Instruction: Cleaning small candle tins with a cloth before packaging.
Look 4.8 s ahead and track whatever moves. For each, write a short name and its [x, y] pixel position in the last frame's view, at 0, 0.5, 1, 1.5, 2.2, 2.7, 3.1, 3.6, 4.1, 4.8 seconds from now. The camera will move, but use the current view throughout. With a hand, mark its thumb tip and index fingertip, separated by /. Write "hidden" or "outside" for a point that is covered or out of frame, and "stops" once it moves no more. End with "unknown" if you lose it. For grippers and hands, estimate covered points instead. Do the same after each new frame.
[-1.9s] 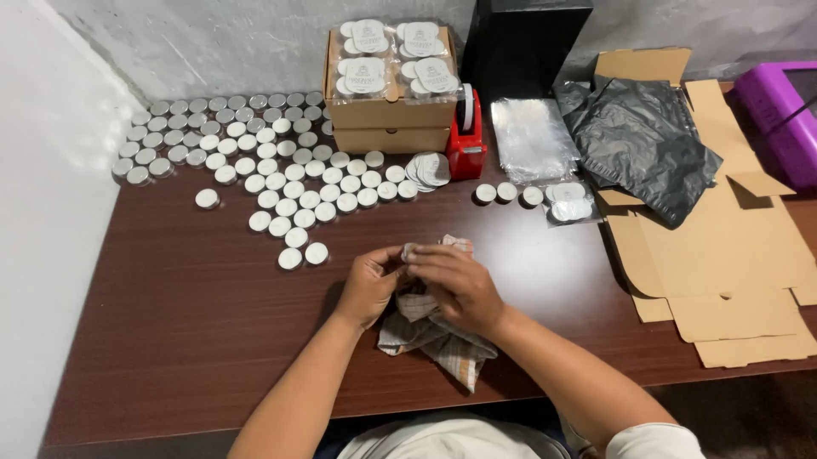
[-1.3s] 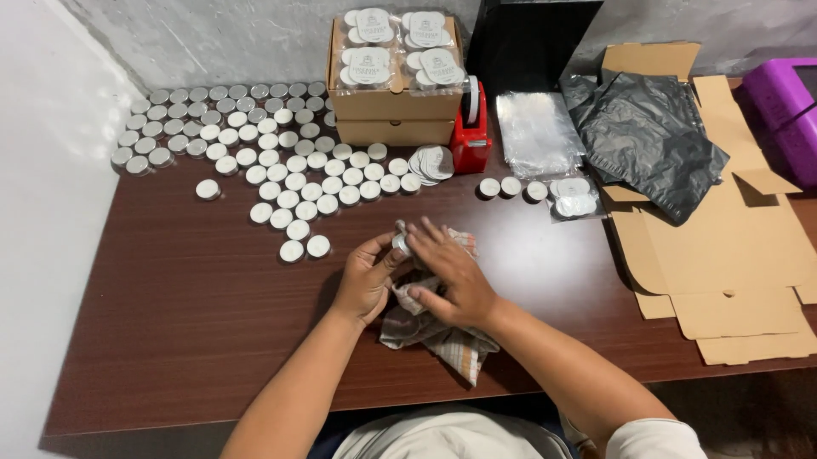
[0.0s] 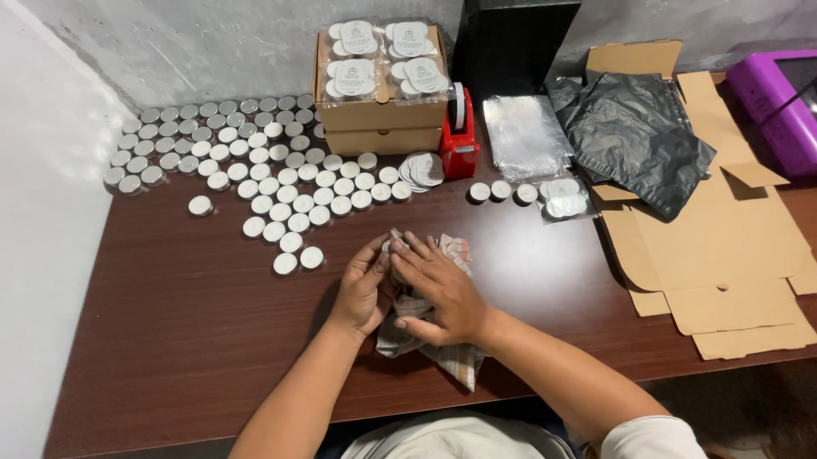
small tealight candle tin: [388, 249] [387, 247] [388, 256] [393, 261] [400, 268] [408, 273] [413, 278] [418, 282] [407, 270] [396, 253]
left hand: [387, 250]/[392, 238] [395, 261]/[386, 237] [391, 255]/[402, 251] [391, 241]/[406, 257] [389, 250]/[405, 266] [419, 276]/[414, 260] [425, 286]/[394, 256] [424, 290]/[396, 261] [411, 275]/[396, 241] [398, 265]/[391, 234]
right hand: [393, 324]/[388, 259] [393, 327]/[389, 257] [393, 328]/[385, 262] [387, 331]/[381, 265] [393, 312]/[391, 252] [420, 298]/[411, 254] [429, 304]/[423, 238] [428, 301]/[414, 252] [418, 302]/[405, 252] [412, 282]/[411, 232]

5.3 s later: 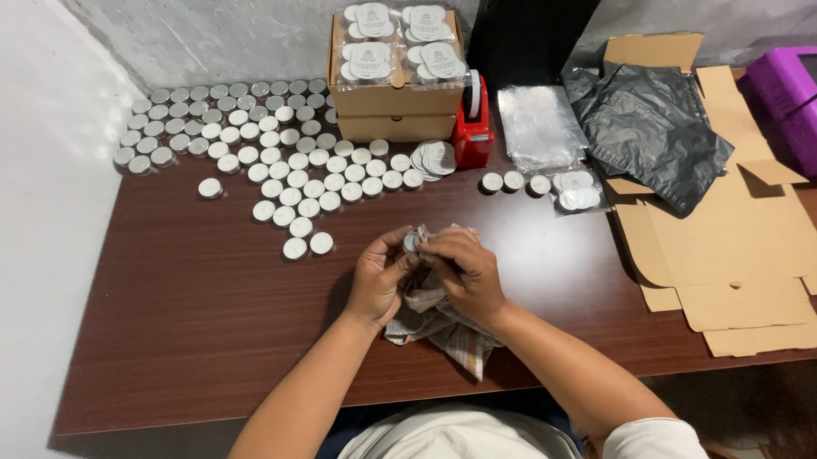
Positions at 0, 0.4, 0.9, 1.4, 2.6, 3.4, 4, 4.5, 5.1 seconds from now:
left hand: [417, 254]/[408, 228] [414, 249]/[408, 234] [413, 245]/[416, 227] [402, 239]/[413, 234] [405, 237]/[415, 225] [427, 246]/[439, 261] [419, 252]/[410, 218] [417, 249]/[412, 218] [410, 243]/[411, 219]
right hand: [427, 253]/[420, 242] [430, 252]/[420, 248] [419, 263]/[411, 257] [406, 288]/[401, 246] [398, 293]/[401, 231] [404, 308]/[401, 247] [420, 279]/[409, 240] [421, 272]/[413, 234] [406, 289]/[408, 227]

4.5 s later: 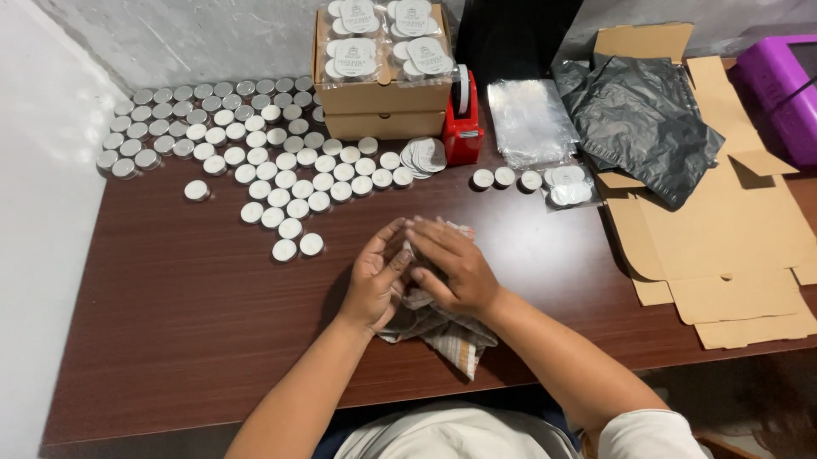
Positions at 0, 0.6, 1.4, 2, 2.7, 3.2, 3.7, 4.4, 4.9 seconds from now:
striped cloth: [437, 323] [435, 330] [438, 339] [437, 326] [437, 337] [436, 328] [442, 321] [444, 311] [433, 308]
small tealight candle tin: hidden [401, 242] [405, 241] [408, 240] [405, 239] [404, 238] [428, 246] [450, 181] [450, 182]
left hand: [409, 250]/[403, 218] [401, 243]/[402, 219] [402, 240]/[404, 220] [407, 242]/[408, 219] [396, 240]/[398, 220] [395, 238]/[404, 217] [426, 251]/[423, 228] [450, 284]/[437, 253] [397, 247]/[392, 239]
right hand: [413, 273]/[404, 234] [398, 290]/[398, 228] [385, 319]/[382, 249] [396, 286]/[404, 216] [383, 322]/[386, 243] [406, 281]/[412, 214] [420, 260]/[418, 228] [458, 196]/[454, 186] [434, 252]/[429, 241]

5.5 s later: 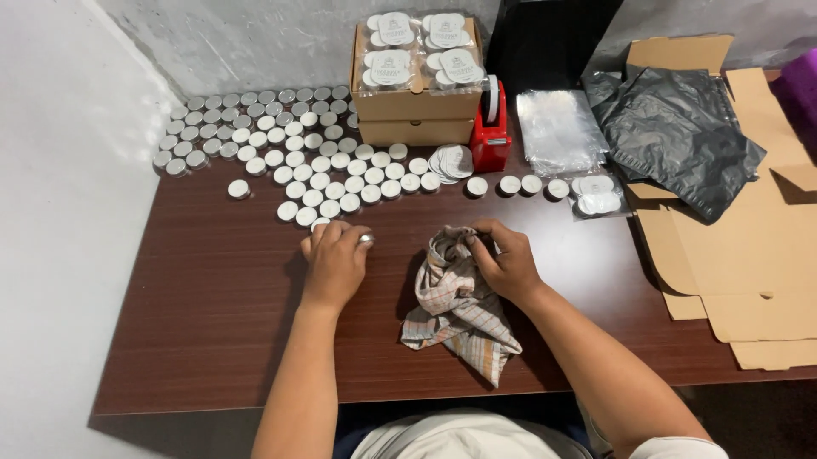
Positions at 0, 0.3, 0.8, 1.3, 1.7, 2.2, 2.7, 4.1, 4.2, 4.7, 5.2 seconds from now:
striped cloth: [458, 306] [459, 308] [458, 308] [454, 319] stops
small tealight candle tin: [364, 238] [390, 255] [404, 251] [433, 251] [435, 248] [430, 248] [425, 244] [433, 253] stops
left hand: [367, 247]/[365, 234] [386, 253]/[387, 247] [411, 262]/[406, 234] [430, 251]/[429, 233] [432, 250]/[432, 229] [435, 251]/[430, 229] [425, 248]/[427, 230] [435, 254]/[443, 245] [421, 247]/[431, 240] [419, 249]/[429, 242] [424, 250]/[436, 244]
right hand: [471, 236]/[465, 232] [469, 236]/[464, 231] [466, 238]/[463, 231] [455, 246]/[443, 238] [449, 248]/[440, 235] [446, 247]/[437, 236] [442, 256]/[432, 253] [448, 240]/[439, 236] [440, 258]/[431, 256] stops

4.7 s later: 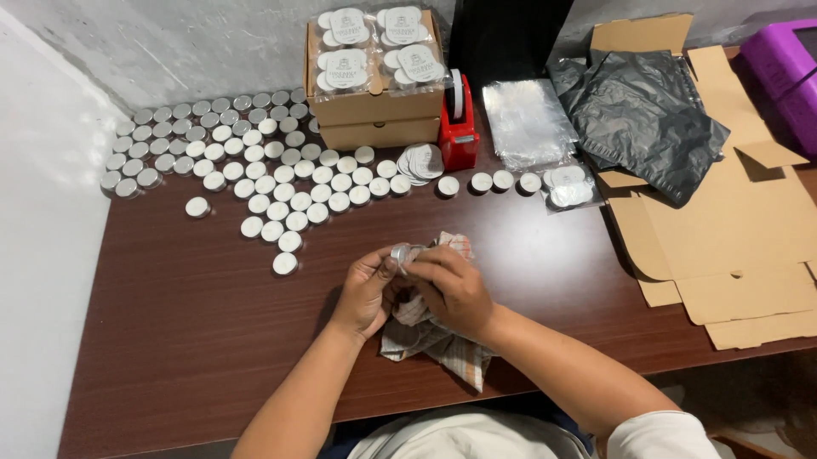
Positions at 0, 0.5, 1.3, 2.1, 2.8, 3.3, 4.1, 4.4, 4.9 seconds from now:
small tealight candle tin: [400, 256] [403, 256] [413, 269] [408, 259] [398, 247] [391, 244] [408, 257] stops
left hand: [393, 255]/[404, 246] [399, 256]/[411, 248] [424, 274]/[426, 260] [412, 262]/[412, 244] [401, 253]/[396, 233] [393, 252]/[388, 239] [404, 256]/[411, 235] [404, 258]/[414, 242] [396, 251]/[410, 240]
right hand: [413, 269]/[402, 266] [417, 266]/[406, 265] [426, 263]/[414, 267] [430, 249]/[416, 249] [425, 252]/[414, 247] [409, 251]/[402, 243] [423, 243]/[415, 243] stops

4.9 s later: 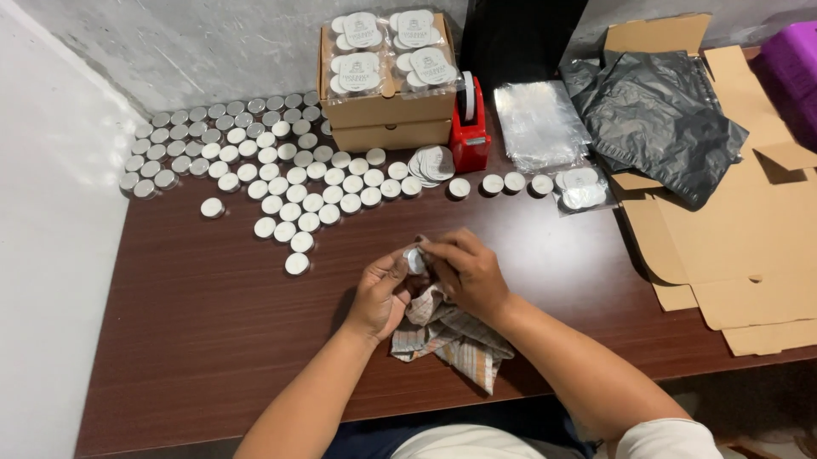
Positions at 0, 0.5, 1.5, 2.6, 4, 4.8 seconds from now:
small tealight candle tin: [415, 261] [415, 261] [407, 262] [403, 259] [393, 257] [396, 250]
left hand: [406, 254]/[419, 244] [402, 255]/[419, 248] [404, 252]/[420, 253] [400, 254]/[414, 248] [386, 241]/[398, 250] [393, 249]/[403, 238]
right hand: [434, 251]/[424, 247] [430, 259]/[424, 258] [411, 278]/[404, 276] [415, 273]/[404, 269] [399, 307]/[392, 267] [397, 317]/[394, 259]

